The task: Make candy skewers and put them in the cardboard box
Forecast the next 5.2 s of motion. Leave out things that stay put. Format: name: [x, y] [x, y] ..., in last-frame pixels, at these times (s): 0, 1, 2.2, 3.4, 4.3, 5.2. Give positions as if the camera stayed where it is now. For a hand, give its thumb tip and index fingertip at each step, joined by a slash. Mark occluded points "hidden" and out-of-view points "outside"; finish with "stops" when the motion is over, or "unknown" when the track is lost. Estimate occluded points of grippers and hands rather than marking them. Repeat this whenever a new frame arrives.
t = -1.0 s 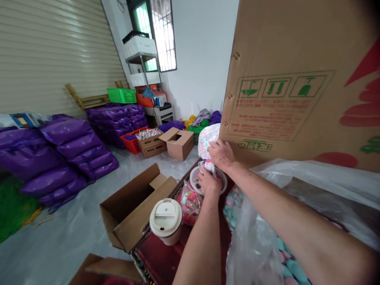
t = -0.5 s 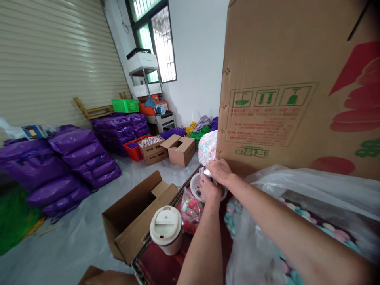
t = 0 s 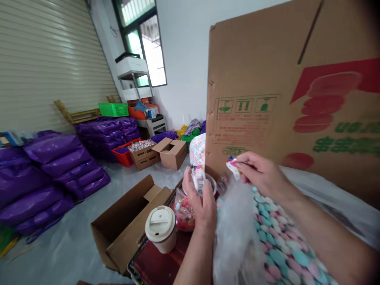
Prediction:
clear printed candy wrapper: [230, 169] outside outside outside outside outside
left hand: [209, 182]/[191, 167] outside outside outside unknown
right hand: [233, 161]/[232, 165] outside unknown

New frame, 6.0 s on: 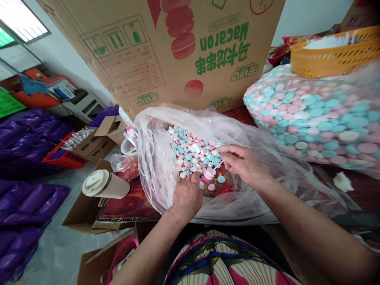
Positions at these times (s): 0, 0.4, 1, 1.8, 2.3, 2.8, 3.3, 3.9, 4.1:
clear printed candy wrapper: [204, 179] [207, 197] [207, 198] [201, 196] [200, 212] [195, 215] [194, 207] [192, 198] [185, 204]
pastel macaron candy skewer: [208, 174] [211, 190] [211, 192] [203, 192] [202, 208] [196, 211] [194, 203] [193, 195] [185, 201]
left hand: [202, 190]/[202, 176] [217, 221]/[218, 206] [217, 216]/[221, 185] [222, 200]/[220, 187] [206, 190]/[208, 199] [203, 192]/[207, 202] unknown
right hand: [221, 154]/[215, 153] [229, 160]/[218, 156] [226, 164]/[217, 162] [206, 178]/[196, 176] [203, 174]/[195, 169] [197, 188]/[201, 196] [207, 202]/[197, 199] [211, 182]/[212, 184] [213, 180]/[213, 181]

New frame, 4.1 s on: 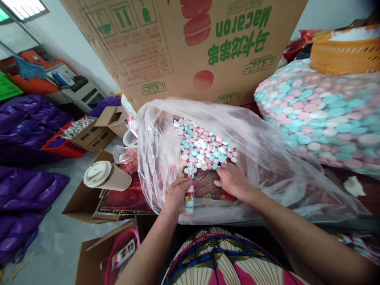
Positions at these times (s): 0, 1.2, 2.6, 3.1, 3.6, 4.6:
clear printed candy wrapper: [189, 200] [204, 202] [240, 158] hidden hidden hidden
pastel macaron candy skewer: [190, 197] [205, 198] [239, 161] hidden hidden hidden
left hand: [196, 180]/[194, 182] [210, 186]/[211, 188] unknown
right hand: [218, 177]/[219, 178] [209, 188]/[204, 191] [232, 184]/[235, 186] unknown

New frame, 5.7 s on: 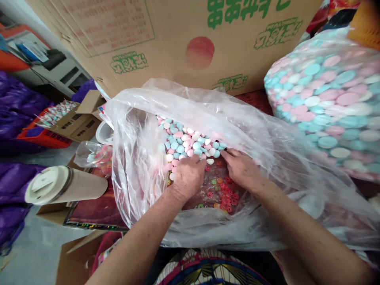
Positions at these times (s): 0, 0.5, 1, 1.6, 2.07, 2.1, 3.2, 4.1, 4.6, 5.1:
left hand: [202, 168]/[204, 167] [208, 165]/[208, 164] [214, 158]/[213, 158] [197, 175]/[197, 178] [205, 207]/[212, 204] [200, 205]/[207, 203] [181, 227]/[181, 229] [183, 213]/[185, 212] [207, 226]/[206, 223] [202, 229]/[202, 227]
right hand: [228, 163]/[218, 155] [225, 160]/[224, 161] [231, 149]/[230, 151] [228, 165]/[225, 169] [213, 186]/[213, 187] [214, 188]/[214, 190] [232, 221]/[235, 227] [237, 219]/[237, 223] [214, 203]/[216, 208] [219, 214]/[221, 217]

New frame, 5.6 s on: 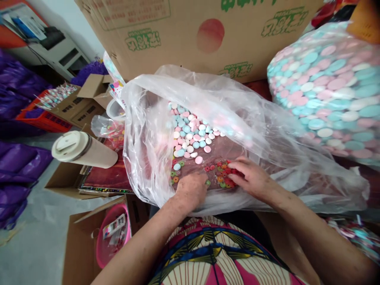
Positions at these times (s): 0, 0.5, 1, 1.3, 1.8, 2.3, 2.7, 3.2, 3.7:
handful of red and green candy rings: [221, 174] [221, 174] [227, 173] [235, 173] [237, 164] [195, 167] [198, 170] [196, 181] hidden
left hand: [206, 185]/[205, 185] [205, 172]/[206, 172] [209, 184]/[206, 168] [220, 189]/[216, 166] [226, 161]/[227, 157] [199, 151]/[203, 155] [197, 154]/[204, 158] [199, 160]/[206, 167] unknown
right hand: [232, 174]/[228, 172] [230, 170]/[228, 163] [237, 185]/[230, 165] [235, 187]/[229, 162] [228, 170]/[224, 163] [245, 164]/[243, 169] [232, 168]/[230, 167] [233, 181]/[230, 182] [219, 162]/[219, 166]

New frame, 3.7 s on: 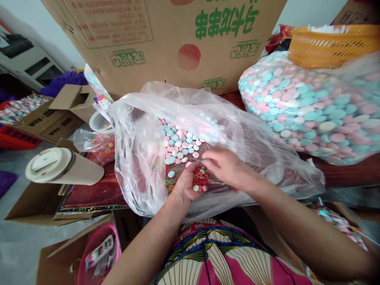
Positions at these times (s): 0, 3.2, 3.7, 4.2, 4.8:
handful of red and green candy rings: hidden [170, 182] [165, 182] [151, 172] [196, 150]
small clear bag of candy rings: [100, 146] hidden outside [192, 168] [208, 169]

